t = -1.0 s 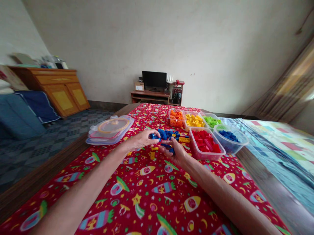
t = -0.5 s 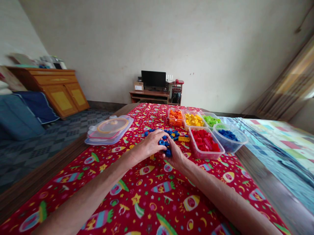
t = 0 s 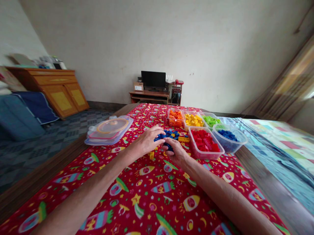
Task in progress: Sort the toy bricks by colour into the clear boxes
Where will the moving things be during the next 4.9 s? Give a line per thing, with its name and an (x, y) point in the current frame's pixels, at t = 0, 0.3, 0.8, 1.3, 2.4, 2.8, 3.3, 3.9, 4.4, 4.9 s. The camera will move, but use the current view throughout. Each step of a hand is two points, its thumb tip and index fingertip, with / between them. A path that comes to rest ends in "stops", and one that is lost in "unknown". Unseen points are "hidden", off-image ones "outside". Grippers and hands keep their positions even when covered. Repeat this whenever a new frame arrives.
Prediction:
pile of blue and yellow bricks: (170, 136) (170, 136) (170, 136) (170, 136) (170, 136) (165, 140) (163, 140) stops
handful of blue bricks: (168, 146) (196, 126) hidden hidden hidden hidden hidden hidden hidden hidden
left hand: (163, 139)/(165, 137) (162, 136)/(164, 135) (161, 138)/(163, 138) (149, 136)/(149, 135) (147, 130)/(147, 126) (157, 131)/(158, 128) (157, 135)/(159, 131) (156, 134)/(157, 133) (155, 141)/(155, 143) (155, 137)/(154, 140)
right hand: (164, 138)/(165, 139) (193, 119)/(194, 123) (228, 121)/(227, 125) (201, 119)/(199, 125) (175, 140)/(176, 135) (172, 143)/(169, 139) (170, 144)/(166, 144) (171, 145)/(165, 144) (171, 145)/(166, 145) (172, 145)/(166, 142)

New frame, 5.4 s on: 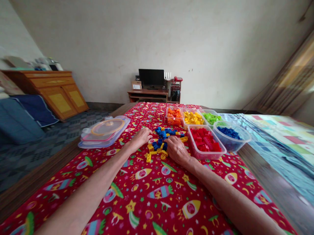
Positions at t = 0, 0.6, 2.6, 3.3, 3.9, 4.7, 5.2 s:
pile of blue and yellow bricks: (160, 141) (160, 141) (160, 141) (162, 143) (160, 146) (159, 155) (159, 155)
left hand: (152, 136)/(153, 136) (166, 134)/(167, 134) (151, 131)/(152, 127) (161, 127)/(168, 130) (157, 126)/(162, 124) (159, 139)/(161, 136) (153, 141)/(154, 140)
right hand: (169, 145)/(163, 142) (175, 131)/(167, 133) (182, 122)/(181, 130) (173, 132)/(175, 128) (163, 124)/(163, 128) (165, 145)/(162, 141) (171, 142)/(166, 141)

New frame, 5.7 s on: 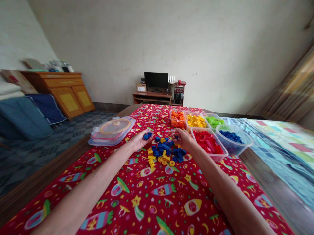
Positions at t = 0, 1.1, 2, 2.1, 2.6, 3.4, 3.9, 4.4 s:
handful of blue bricks: (147, 136) (152, 139) (153, 139) (153, 139) (157, 137) (162, 133) (159, 130) (173, 135)
left hand: (149, 131)/(150, 132) (156, 139)/(157, 140) (158, 140)/(158, 141) (158, 140)/(158, 142) (160, 140)/(161, 138) (164, 136)/(165, 134) (165, 123)/(161, 129) (177, 131)/(178, 132)
right hand: (174, 130)/(172, 133) (170, 144)/(170, 140) (166, 143)/(165, 142) (165, 143)/(165, 143) (170, 132)/(170, 136) (173, 143)/(172, 143) (170, 130)/(170, 133) (174, 130)/(174, 130)

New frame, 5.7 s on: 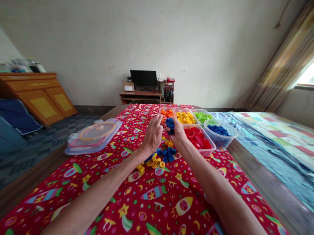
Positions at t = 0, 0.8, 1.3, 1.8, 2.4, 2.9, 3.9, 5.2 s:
left hand: (161, 127)/(163, 116) (153, 125)/(158, 121) (151, 132)/(155, 132) (146, 153)/(152, 149) (143, 144)/(148, 143) (152, 143)/(157, 139) (141, 157)/(143, 153) (130, 145)/(136, 143)

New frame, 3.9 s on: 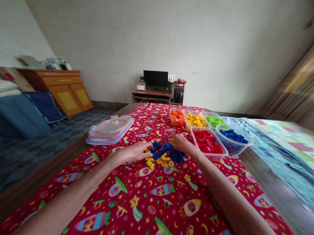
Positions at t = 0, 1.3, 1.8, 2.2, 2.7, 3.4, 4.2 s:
handful of yellow bricks: (172, 140) hidden (172, 137) (171, 135) (161, 141) (179, 126) hidden
left hand: (151, 154)/(153, 150) (141, 141)/(146, 140) (151, 142)/(151, 143) (154, 136)/(151, 139) (162, 136)/(163, 129) (153, 131)/(157, 130) (153, 131)/(154, 131)
right hand: (170, 142)/(169, 140) (171, 139)/(171, 138) (170, 139)/(168, 139) (166, 130)/(169, 131) (161, 129)/(159, 136) (174, 119)/(177, 122) (187, 113)/(185, 115)

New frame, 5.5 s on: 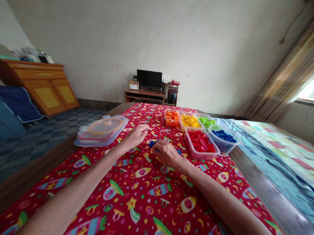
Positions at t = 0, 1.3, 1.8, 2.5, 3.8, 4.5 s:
handful of blue bricks: hidden (170, 137) (169, 138) (166, 140) (163, 148) (173, 133)
left hand: (147, 131)/(151, 131) (154, 140)/(154, 138) (155, 144)/(157, 144) (154, 148)/(153, 148) (161, 140)/(165, 138) (158, 142)/(160, 133)
right hand: (154, 150)/(154, 153) (170, 133)/(169, 138) (163, 149)/(163, 147) (159, 142)/(160, 143) (160, 134)/(159, 142) (172, 126)/(172, 131)

